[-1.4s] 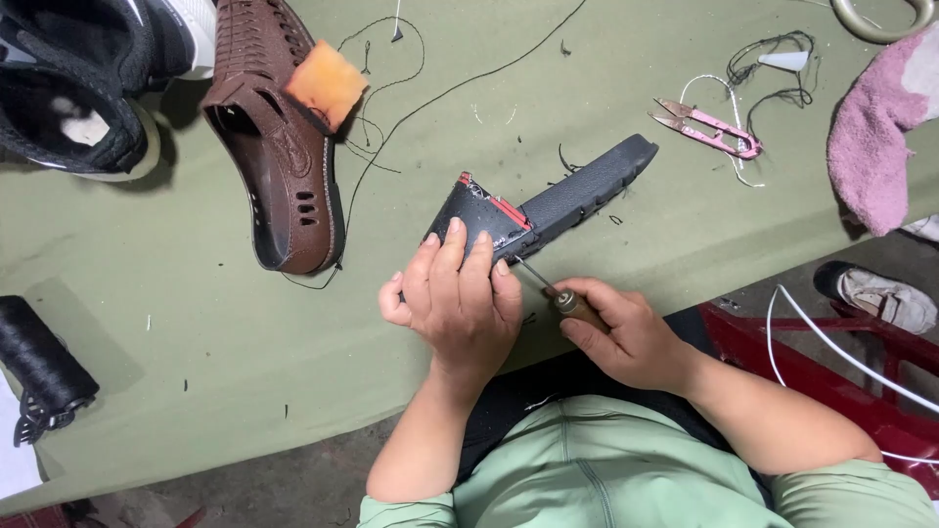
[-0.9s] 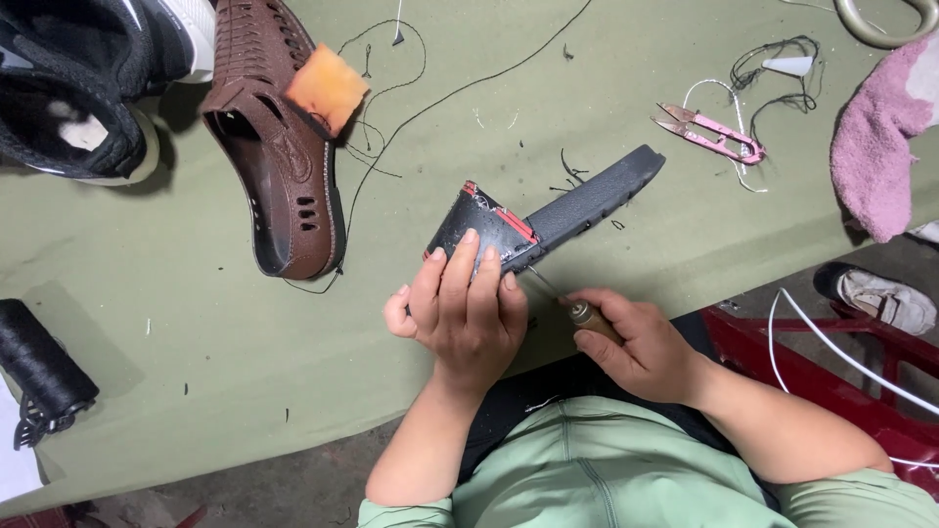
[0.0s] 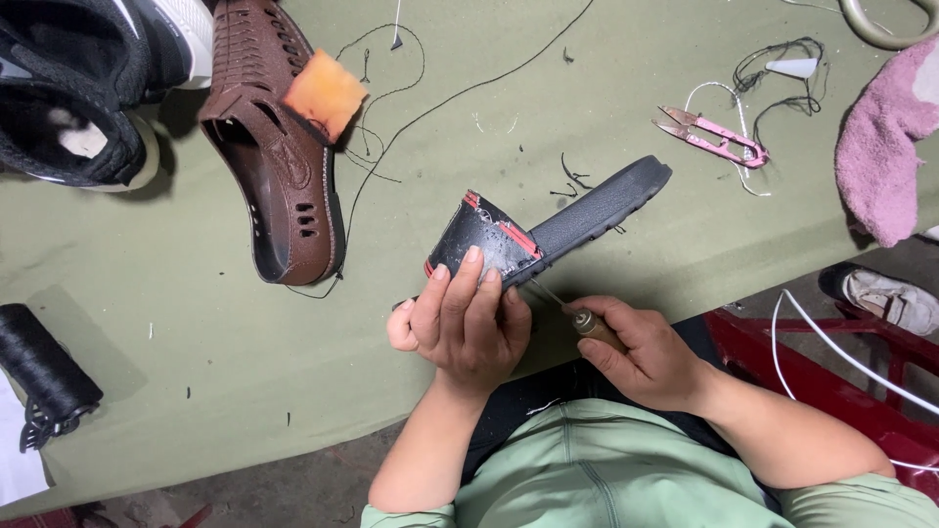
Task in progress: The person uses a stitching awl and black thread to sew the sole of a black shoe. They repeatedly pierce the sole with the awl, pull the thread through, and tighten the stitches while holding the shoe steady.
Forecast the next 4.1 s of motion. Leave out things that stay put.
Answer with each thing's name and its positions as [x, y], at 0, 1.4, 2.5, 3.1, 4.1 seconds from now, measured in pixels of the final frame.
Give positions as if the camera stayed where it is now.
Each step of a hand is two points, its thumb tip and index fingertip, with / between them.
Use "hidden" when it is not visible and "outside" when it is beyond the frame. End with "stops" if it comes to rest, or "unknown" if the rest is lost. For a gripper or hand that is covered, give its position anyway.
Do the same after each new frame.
black slide sandal with red trim: [546, 238] [529, 233] [521, 225] stops
wooden-handled stitching awl: [584, 320] [549, 317] [543, 305] [551, 300] [547, 298]
left hand: [510, 295]/[497, 274] [497, 292]/[486, 254] [489, 286]/[477, 247] stops
right hand: [587, 338]/[570, 308] [548, 335]/[542, 308] [539, 320]/[522, 306] [546, 318]/[527, 295] [544, 310]/[534, 318]

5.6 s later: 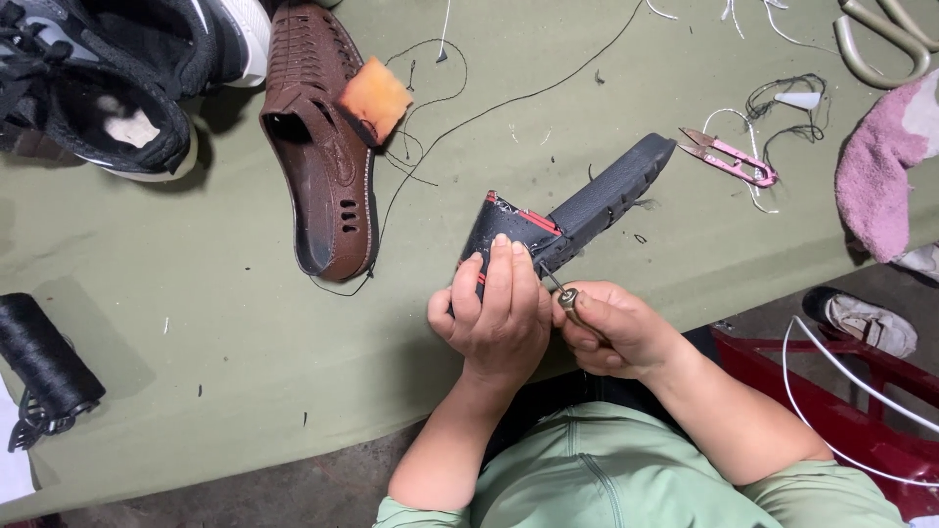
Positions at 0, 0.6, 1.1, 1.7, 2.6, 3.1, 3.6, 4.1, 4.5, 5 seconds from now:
black slide sandal with red trim: [560, 226] [561, 226] [563, 228] [567, 245] [562, 236] stops
long black thread: [448, 132] [448, 132] [448, 132] [448, 132] [441, 122] [432, 173] [402, 194] [456, 155] [464, 146] [468, 138]
left hand: [523, 279]/[521, 245] [524, 281]/[523, 249] [522, 278]/[524, 249] [540, 295]/[533, 260] [360, 196]/[370, 206] [289, 223]/[308, 222] [252, 265]/[261, 270] [442, 170]/[436, 167] [453, 160]/[437, 156] [465, 146]/[451, 147]
right hand: [575, 294]/[557, 321] [572, 295]/[557, 319] [554, 301]/[551, 293] [555, 293]/[547, 288] [555, 286]/[547, 281] [555, 288]/[549, 283] [555, 292]/[549, 285] [557, 290]/[550, 284] [560, 294]/[547, 288] [557, 299]/[548, 292]

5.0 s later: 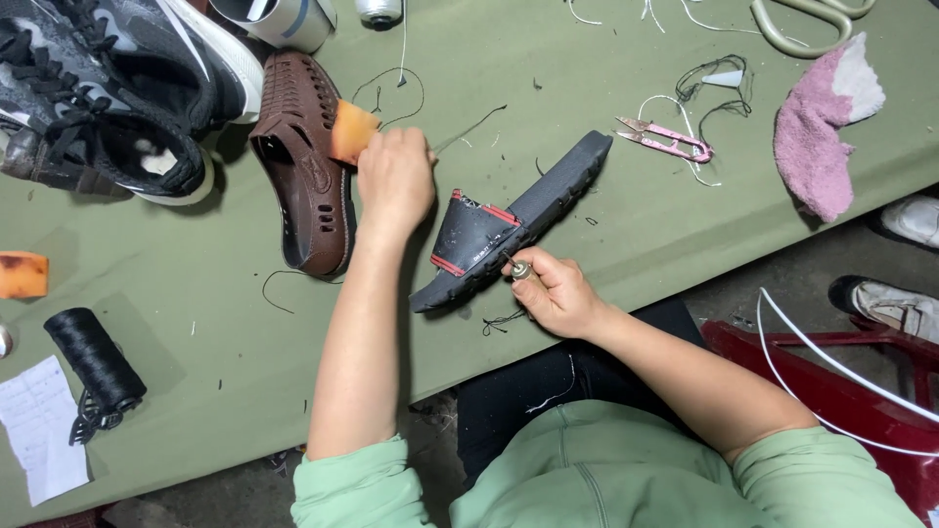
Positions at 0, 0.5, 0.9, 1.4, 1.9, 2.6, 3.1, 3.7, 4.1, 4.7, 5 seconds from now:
black slide sandal with red trim: [515, 226] [516, 229] [517, 229] [516, 229] [519, 230] [516, 226] [504, 238] [503, 239] [500, 240] [525, 223] [525, 230]
wooden-handled stitching awl: [521, 270] [520, 273] [521, 274] [518, 278] [522, 277] [522, 275] [536, 298] [536, 298] [536, 298] [536, 298] [529, 292]
long black thread: [440, 151] [465, 199] [371, 274] [373, 272] [373, 273] [375, 272] [374, 272] [374, 274] [373, 274] [499, 246] [507, 271]
left hand: [431, 157]/[418, 158] [459, 211]/[455, 214] [470, 237]/[467, 237] [463, 240]/[461, 244] [464, 237]/[465, 239] [472, 246]/[469, 241] [472, 246]/[465, 247] [468, 248]/[468, 250] [470, 244]/[470, 249] [491, 258]/[492, 244] [496, 256]/[496, 259]
right hand: [513, 281]/[508, 278] [510, 282]/[507, 275] [526, 273]/[508, 285] [506, 287]/[505, 275] [511, 286]/[503, 276] [517, 281]/[518, 265] [504, 222]/[480, 229] [494, 227]/[510, 219] [492, 225]/[496, 224] [527, 268]/[532, 272] [521, 310]/[530, 314]

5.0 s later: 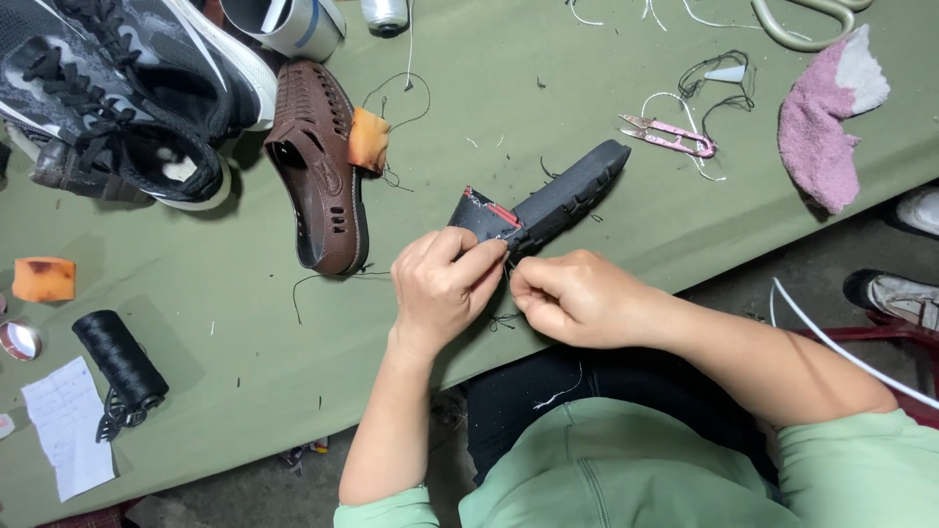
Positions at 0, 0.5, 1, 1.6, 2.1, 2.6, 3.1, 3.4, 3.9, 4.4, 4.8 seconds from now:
black slide sandal with red trim: [525, 223] [526, 226] [517, 218] [513, 212] [514, 212] [518, 216] [515, 214] [514, 213] [513, 213] [515, 216] [498, 207]
wooden-handled stitching awl: [529, 282] [522, 277] [516, 269] [515, 265] [515, 260] [515, 258] [514, 260] [510, 258] [505, 253] [509, 262] [497, 265]
long black thread: [509, 264] [483, 269] [471, 296] [373, 288] [381, 288] [418, 298] [487, 257] [492, 246] [493, 244] [492, 247] [495, 257]
left hand: [498, 249]/[498, 252] [486, 260]/[485, 262] [473, 282]/[474, 291] [472, 249]/[470, 235] [498, 271]/[490, 282] [503, 281]/[480, 261] [490, 273]/[481, 281] [503, 266]/[483, 274] [480, 248]/[479, 278] [477, 249]/[480, 278] [460, 244]/[465, 266]
right hand: [523, 302]/[533, 306] [513, 297]/[518, 266] [515, 265]/[499, 267] [515, 271]/[501, 264] [510, 266]/[501, 257] [514, 266]/[504, 256] [506, 267]/[502, 254] [512, 256]/[501, 261] [517, 262]/[516, 273] [526, 270]/[530, 280] [511, 285]/[525, 294]

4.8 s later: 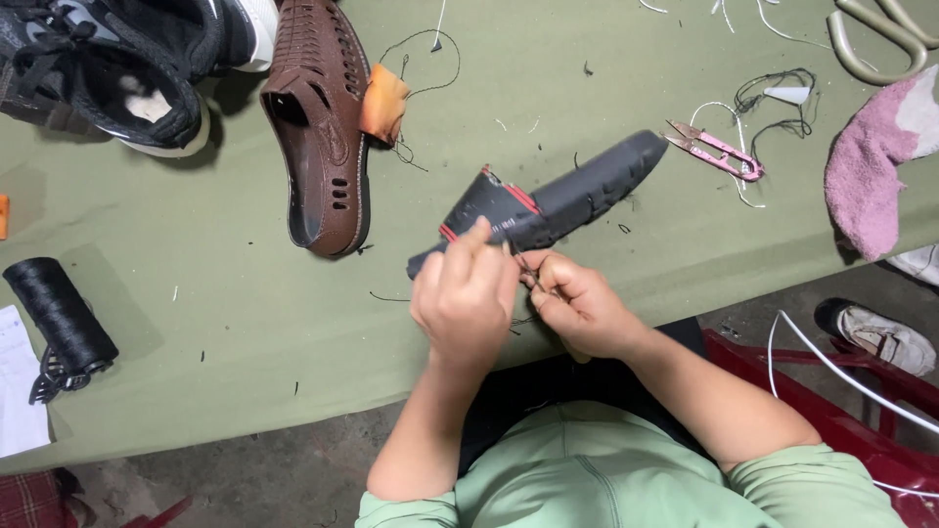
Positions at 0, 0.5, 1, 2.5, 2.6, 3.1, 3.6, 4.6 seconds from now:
black slide sandal with red trim: [537, 211] [534, 201] [537, 202] [533, 191] [535, 197] [531, 194] [543, 207] [538, 200]
wooden-handled stitching awl: [531, 279] [552, 280] hidden [596, 333] [593, 346] [602, 368] [586, 371] hidden
long black thread: [521, 264] [533, 266] hidden [552, 290] [552, 291] [557, 310] [565, 312] [547, 327]
left hand: [488, 247]/[490, 272] [482, 230]/[483, 218] [492, 248]/[489, 230] [487, 239]/[477, 233] [493, 243]/[484, 239] [489, 243]/[474, 234] [503, 253]/[491, 239] [486, 233]/[472, 213]
right hand: [530, 293]/[544, 306] [545, 276]/[536, 287] [527, 255]/[531, 237] [591, 341]/[578, 345] [587, 345]/[574, 358] [598, 381]/[585, 384] [596, 363]/[579, 377] [573, 395]/[547, 401]

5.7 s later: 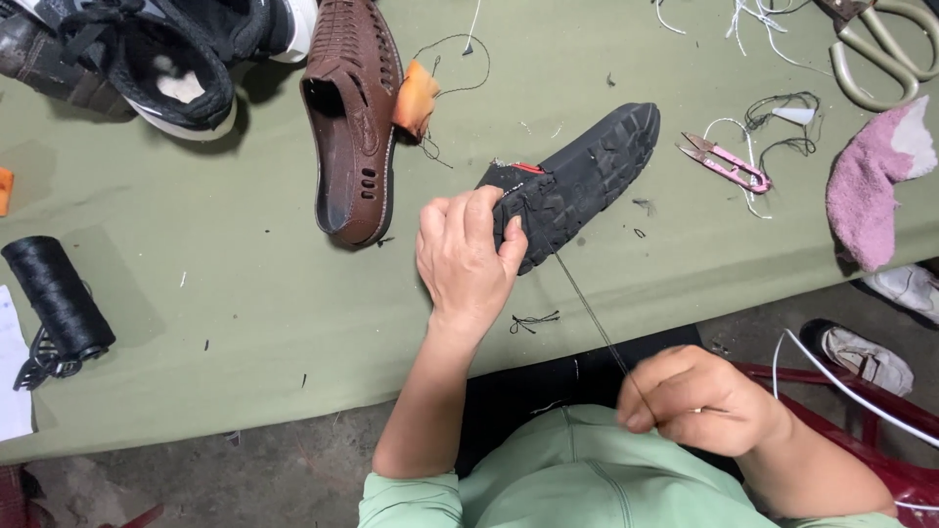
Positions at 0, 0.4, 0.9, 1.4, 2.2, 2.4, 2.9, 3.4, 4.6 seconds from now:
black slide sandal with red trim: [563, 191] [561, 190] [558, 187] [561, 189] [561, 184] [556, 186] [558, 204] [533, 252] [534, 289]
wooden-handled stitching awl: hidden hidden hidden [701, 422] hidden hidden hidden hidden [834, 108]
long black thread: [596, 323] [612, 316] [604, 298] [610, 334] [638, 324] [645, 345] [638, 280] [623, 269] [646, 173]
left hand: [512, 215]/[493, 195] [511, 211]/[490, 190] [511, 211]/[490, 192] [514, 217]/[494, 194] [514, 215]/[493, 193] [509, 215]/[487, 197] [506, 285]/[493, 248] [577, 361]/[583, 358] [506, 296]/[520, 289]
right hand: [658, 422]/[636, 428] [685, 400]/[660, 408] [668, 362]/[652, 364] [690, 454]/[658, 457] [738, 441]/[693, 432] [775, 504]/[733, 499] [726, 327]/[708, 309] [590, 353]/[597, 289] [905, 11]/[892, 36]

